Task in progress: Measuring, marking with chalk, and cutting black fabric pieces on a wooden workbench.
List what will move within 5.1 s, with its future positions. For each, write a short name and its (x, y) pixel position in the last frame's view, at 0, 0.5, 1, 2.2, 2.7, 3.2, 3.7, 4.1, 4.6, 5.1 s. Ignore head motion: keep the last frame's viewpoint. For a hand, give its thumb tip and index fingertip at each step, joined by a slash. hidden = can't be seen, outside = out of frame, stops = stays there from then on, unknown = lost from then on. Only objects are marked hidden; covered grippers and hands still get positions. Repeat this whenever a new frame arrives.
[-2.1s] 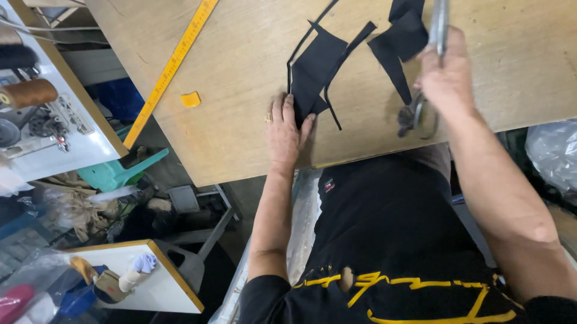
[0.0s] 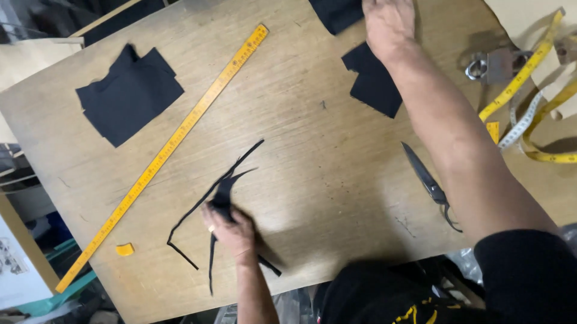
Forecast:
large tailor's scissors: (435, 192) (435, 192) (435, 192) (435, 192) (435, 192) (435, 192) (435, 192) (470, 198) (468, 211) (468, 211)
long black fabric with blue selvage: hidden hidden (523, 141) (378, 185) (310, 209) (271, 219) (308, 208) (311, 210) (314, 209) (314, 215)
angular black fabric scrap: (224, 198) (337, 113) (339, 107) hidden hidden hidden hidden hidden hidden hidden
long thin black fabric strip: (192, 210) (192, 210) (233, 164) (232, 318) hidden hidden hidden hidden hidden hidden
short tapered black fabric strip: (248, 153) (248, 153) (248, 153) (263, 287) hidden hidden hidden hidden hidden hidden
left hand: (233, 208)/(212, 204) (343, 122)/(312, 93) (253, 198)/(226, 192) (247, 319)/(235, 323) (259, 271)/(249, 258) (271, 250)/(259, 228) (265, 237)/(267, 230) (280, 242)/(275, 228) (270, 232)/(262, 223) (300, 255)/(285, 238)

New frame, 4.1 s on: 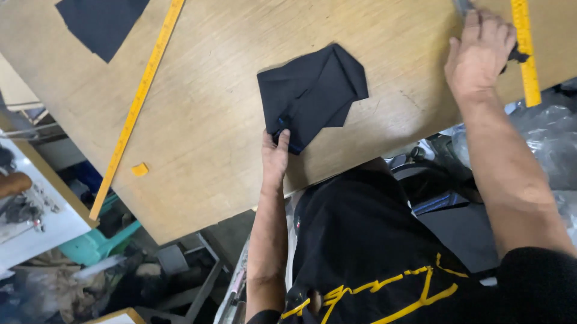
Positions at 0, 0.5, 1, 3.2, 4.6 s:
long black fabric with blue selvage: (311, 95) (314, 94) (312, 91) (269, 124) (244, 142)
left hand: (282, 130)/(276, 122) (271, 122)/(263, 118) (304, 139)/(285, 119) (179, 190)/(172, 184) (182, 185)/(186, 184)
right hand: (448, 47)/(463, 20) (303, 119)/(294, 105) (302, 133)/(304, 125) (357, 100)/(350, 89) (252, 159)/(252, 133)

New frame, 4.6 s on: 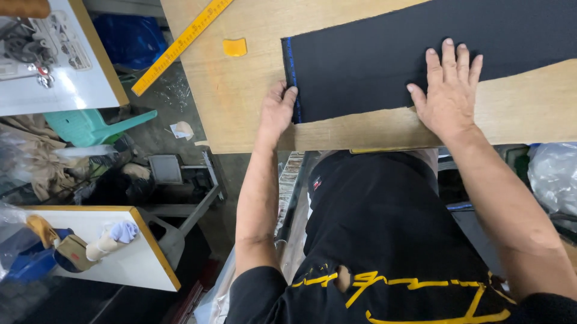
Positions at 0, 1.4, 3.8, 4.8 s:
long black fabric with blue selvage: (424, 59) (484, 40) (466, 43) (481, 40)
left hand: (296, 88)/(299, 88) (283, 85)/(284, 64) (282, 53)/(269, 50) (284, 40)/(275, 49)
right hand: (411, 86)/(432, 49) outside unknown

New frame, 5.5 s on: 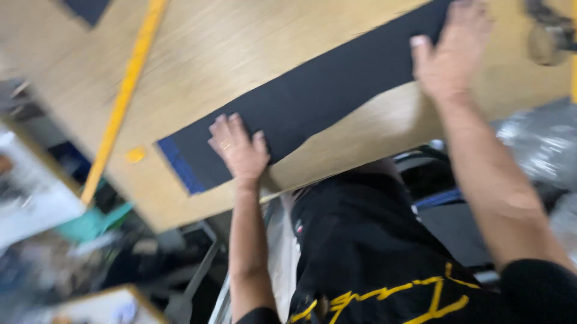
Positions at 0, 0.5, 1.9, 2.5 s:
long yellow ruler: (124, 97) (124, 97) (264, 114) (213, 137)
yellow tailor's chalk: (135, 155) (135, 155) (249, 179) (208, 180)
long black fabric with blue selvage: (311, 99) hidden (272, 126) (254, 140)
left hand: (260, 135)/(233, 116) (130, 168)/(112, 159) (170, 165)/(161, 154) (195, 183)/(195, 170)

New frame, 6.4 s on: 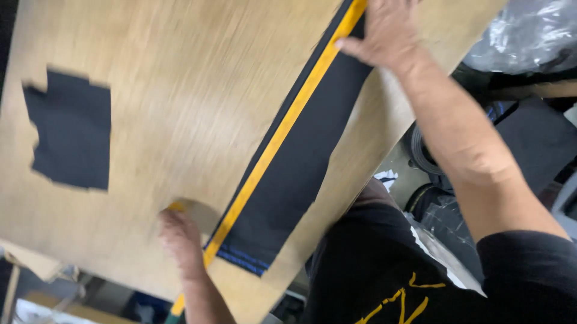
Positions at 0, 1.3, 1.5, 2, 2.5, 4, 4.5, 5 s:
long yellow ruler: (275, 144) (332, 53) (323, 66) (291, 115) (264, 155) hidden (233, 212) (258, 169)
yellow tailor's chalk: (177, 208) outside (338, 22) (275, 158) (278, 162) (199, 244) (216, 221) (251, 159)
left hand: (181, 217)/(174, 210) outside outside (271, 158)/(269, 161) (276, 166)/(270, 173) (195, 251)/(191, 256) (210, 235)/(209, 231) (245, 171)/(241, 174)

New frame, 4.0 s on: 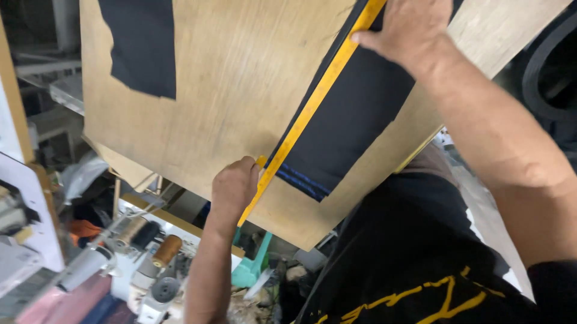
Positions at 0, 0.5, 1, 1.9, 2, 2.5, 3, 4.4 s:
long yellow ruler: hidden (296, 132) (329, 81) (291, 144) (290, 147) (226, 149) (237, 85) (237, 85)
yellow tailor's chalk: (261, 162) (279, 140) (322, 69) (239, 158) stops
long black fabric with blue selvage: (353, 99) (353, 99) (353, 99) (353, 99) (353, 99) (353, 99) (374, 71) (399, 1)
left hand: (258, 166)/(254, 171) (273, 151)/(273, 148) (315, 79)/(310, 84) (268, 189)/(253, 183) (268, 188)/(258, 187) (223, 185)/(211, 186) (313, 174)/(295, 162) (337, 155)/(311, 141)

